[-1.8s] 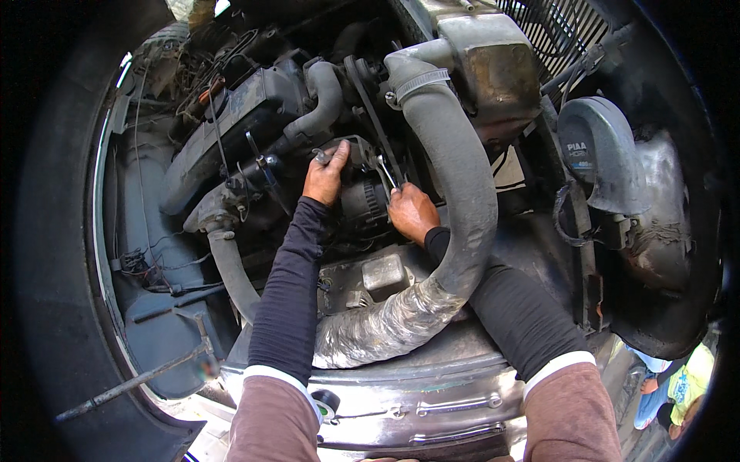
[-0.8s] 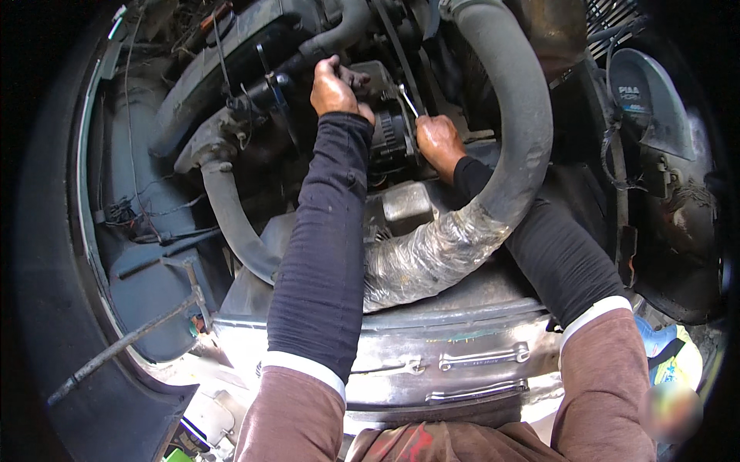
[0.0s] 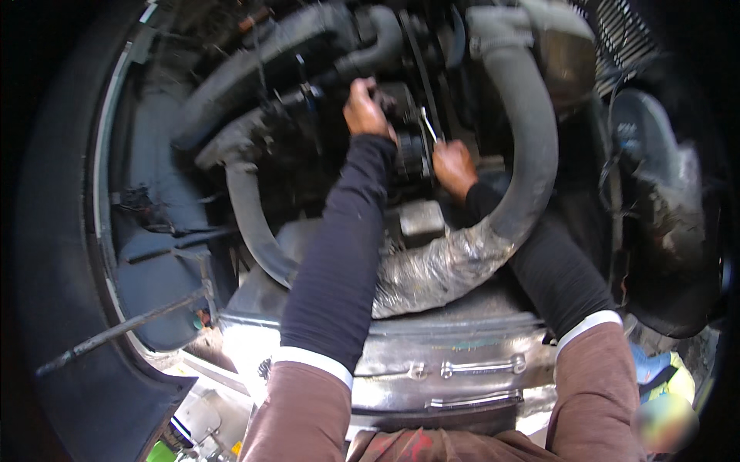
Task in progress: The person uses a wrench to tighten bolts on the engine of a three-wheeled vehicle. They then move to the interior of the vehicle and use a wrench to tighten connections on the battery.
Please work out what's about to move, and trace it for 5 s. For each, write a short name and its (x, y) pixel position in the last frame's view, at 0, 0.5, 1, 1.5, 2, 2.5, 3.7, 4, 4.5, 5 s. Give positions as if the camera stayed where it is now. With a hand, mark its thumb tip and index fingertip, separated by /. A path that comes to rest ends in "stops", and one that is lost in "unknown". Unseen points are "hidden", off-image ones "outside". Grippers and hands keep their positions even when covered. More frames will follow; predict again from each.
silver combination wrench: (431, 128) (427, 132) (497, 177) (491, 281) (464, 401) (421, 397) stops
long combination wrench: (379, 99) (366, 107) (385, 179) (409, 279) (429, 380) (400, 394) stops
steel open-ended spanner: (474, 401) (474, 401) (474, 401) hidden hidden hidden (504, 389) (565, 392) (521, 247) (470, 156)
left hand: (365, 80)/(378, 83) (378, 95)/(383, 107) (425, 116)/(409, 117) (638, 250)/(616, 225) (428, 385)/(419, 367) (401, 367)/(389, 354) (268, 262)/(262, 259) (273, 264)/(267, 261) (275, 267)/(270, 267) (274, 270)/(269, 272)
right hand: (437, 150)/(440, 155) (429, 147)/(433, 158) (511, 195)/(515, 192) (468, 403)/(468, 389) (501, 392)/(499, 381) (519, 385)/(517, 379) (541, 388)/(541, 381) (546, 371)/(556, 359) (499, 186)/(504, 184) (447, 160)/(455, 162)

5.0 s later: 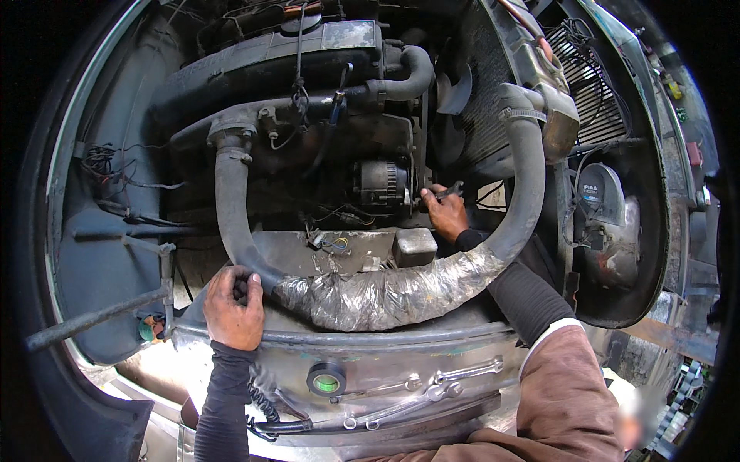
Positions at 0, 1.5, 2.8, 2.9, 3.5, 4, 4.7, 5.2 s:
steel open-ended spanner: (445, 192) (444, 187) (433, 176) (432, 175) (465, 186) (518, 288) (467, 399) (467, 399)
wire connector plug with coloured leads: (321, 240) (321, 240) hidden hidden hidden (336, 220) (348, 229) (346, 240)
left hand: (253, 278)/(246, 280) (258, 286)/(251, 279) (438, 181)/(430, 171) (436, 181)/(430, 170) (391, 189)/(389, 169) (324, 237)/(333, 218) (351, 243)/(353, 221) (341, 252)/(350, 226)
right hand: (423, 192)/(426, 195) (420, 179)/(427, 189) (410, 188)/(417, 184) (411, 187)/(417, 183) (433, 188)/(441, 195) (523, 294)/(531, 290) (378, 234)/(383, 227) (417, 327)/(408, 299)

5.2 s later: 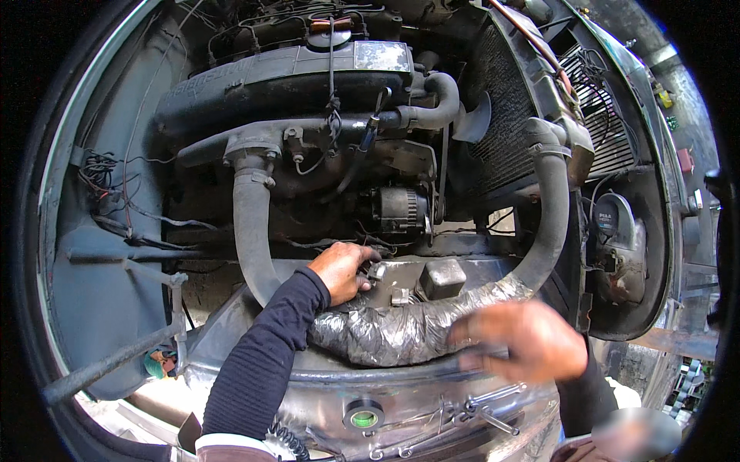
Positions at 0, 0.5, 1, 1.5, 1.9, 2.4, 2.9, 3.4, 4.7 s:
silver combination wrench: (442, 435) (442, 435) (442, 435) (442, 435) (442, 435) (442, 435) (442, 435) (442, 435) (415, 430)
steel open-ended spanner: (493, 419) (493, 419) (493, 419) (493, 419) (493, 419) (493, 419) (493, 419) (485, 399) (427, 413)
shiny short wrench: (497, 395) (497, 395) (497, 395) (497, 395) (497, 395) (497, 395) (497, 395) (480, 388) (417, 401)
dull combination wrench: (414, 420) (414, 420) (414, 420) (414, 420) (414, 420) (414, 420) (414, 420) (414, 420) (398, 427)
black tape roll with green core: (364, 416) (364, 416) (364, 416) (364, 416) (364, 416) (356, 410) (514, 397) (494, 380) hidden
test light with black coiled cord: (289, 445) (289, 445) (289, 445) (289, 445) (289, 445) (289, 445) (291, 441) (304, 447) outside
wire connector plug with coloured leads: (376, 271) (385, 286) (389, 290) (392, 291) (395, 279) hidden hidden hidden hidden
left hand: (367, 282)/(375, 256) (383, 302)/(383, 278) (386, 305)/(388, 282) (390, 305)/(394, 279) (388, 300)/(397, 268) (314, 374)/(296, 325) (311, 444)/(315, 424) (322, 437)/(312, 422) (395, 447)/(395, 426)
right hand: (463, 359)/(453, 333) (416, 302)/(418, 284) (413, 302)/(417, 283) (411, 299)/(415, 284) (409, 293)/(421, 275) (386, 428)/(351, 413) (494, 406)/(508, 383) (494, 395)/(501, 379) (445, 413)/(430, 395)

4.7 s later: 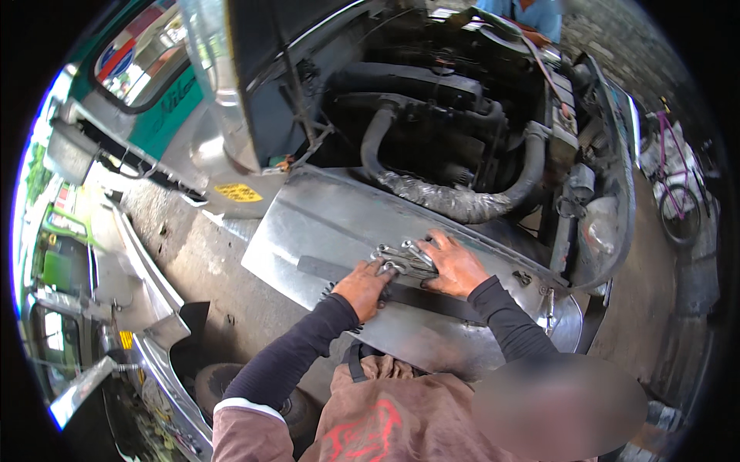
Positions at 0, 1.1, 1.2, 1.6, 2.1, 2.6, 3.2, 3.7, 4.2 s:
silver combination wrench: (405, 267) hidden hidden hidden (143, 394) (155, 396) (155, 397) hidden hidden
long combination wrench: (400, 261) hidden hidden hidden (141, 395) (146, 395) (148, 397) hidden hidden
dull combination wrench: (395, 252) hidden hidden hidden hidden (153, 399) (155, 400) hidden hidden
test light with black coiled cord: (347, 303) (267, 434) (261, 440) (220, 457) (186, 411) (177, 418) (176, 419) hidden hidden
long flat dark metal bar: (399, 293) (227, 388) (216, 391) (167, 422) (154, 404) (155, 406) (155, 406) hidden hidden
left hand: (379, 299)/(391, 270) (255, 408)/(245, 391) (245, 414)/(235, 397) (194, 436)/(197, 439) (168, 403)/(173, 413) (167, 419)/(168, 423) (167, 418)/(166, 425) (156, 412)/(157, 414) (160, 407)/(161, 409)
right hand: (430, 281)/(426, 247) (444, 264)/(452, 236) (444, 261)/(454, 233) (275, 258)/(275, 254) (152, 397)/(155, 391) (151, 391)/(154, 384) (145, 384)/(142, 380) (162, 398)/(163, 394) (166, 405)/(169, 404)

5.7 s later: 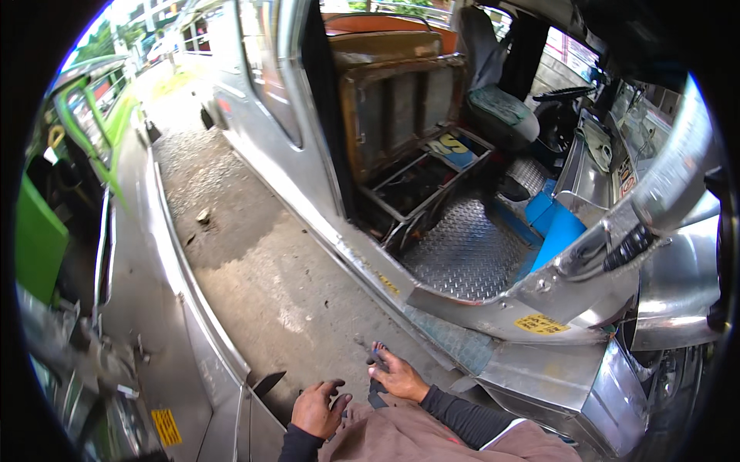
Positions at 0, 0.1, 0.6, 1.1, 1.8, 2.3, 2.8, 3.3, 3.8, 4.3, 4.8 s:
small silver wrench: (375, 357) (387, 333) (357, 236) (283, 248) (291, 274) (281, 275) (288, 273) (283, 289) (282, 293) (286, 288) (285, 283)
battery cable with metal clamp: hidden hidden hidden (429, 229) (445, 218) (434, 219) (437, 224) (433, 225) (434, 229) (436, 227) (433, 222)
left hand: (349, 399)/(342, 386) (364, 353)/(356, 341) (362, 232)/(366, 247) (287, 248)/(284, 260) (298, 273)/(295, 286) (288, 275)/(287, 287) (295, 274)/(292, 286) (289, 290)/(287, 301) (288, 293)/(284, 303) (293, 289)/(285, 299) (292, 284)/(282, 293)
right hand: (372, 370)/(370, 360) (387, 350)/(383, 343) (432, 257)/(431, 261) (428, 247)/(425, 238) (443, 214)/(442, 215) (429, 216)/(430, 213) (433, 220)/(434, 217) (429, 223)/(428, 216) (431, 225)/(431, 218) (434, 224)/(432, 219) (428, 217)/(429, 211)

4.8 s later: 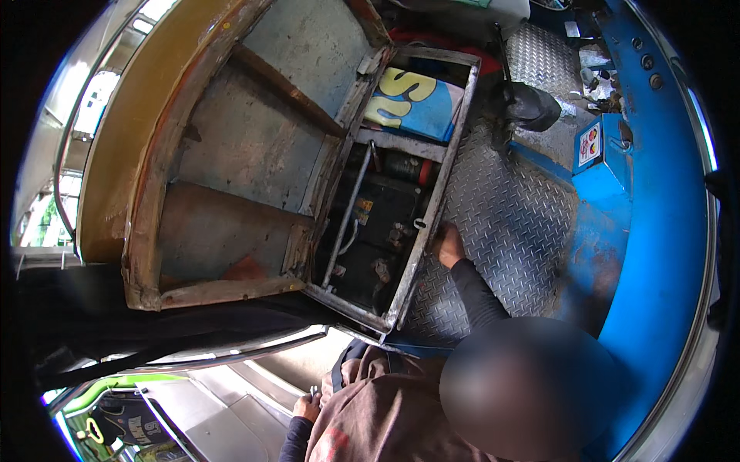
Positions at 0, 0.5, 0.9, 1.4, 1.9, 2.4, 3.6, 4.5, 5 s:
small silver wrench: (313, 393) (306, 400) (307, 403) (304, 375) (310, 377) (327, 381) (393, 218) stops
battery cable with metal clamp: (437, 234) (407, 238) (410, 238) (406, 239) (403, 229) stops
left hand: (319, 393)/(317, 400) (311, 400)/(309, 406) (312, 401)/(308, 410) (311, 374)/(308, 381) (316, 376)/(310, 380) (329, 382)/(330, 381) (383, 206)/(379, 205) (389, 224)/(374, 216) (379, 220)/(374, 212)
right hand: (426, 236)/(425, 222) (428, 242)/(427, 229) (421, 240)/(423, 234) (416, 240)/(424, 231) (397, 236)/(411, 224) (408, 229)/(415, 228) (464, 317)/(464, 311) (467, 312)/(468, 310) (463, 309)/(465, 306)

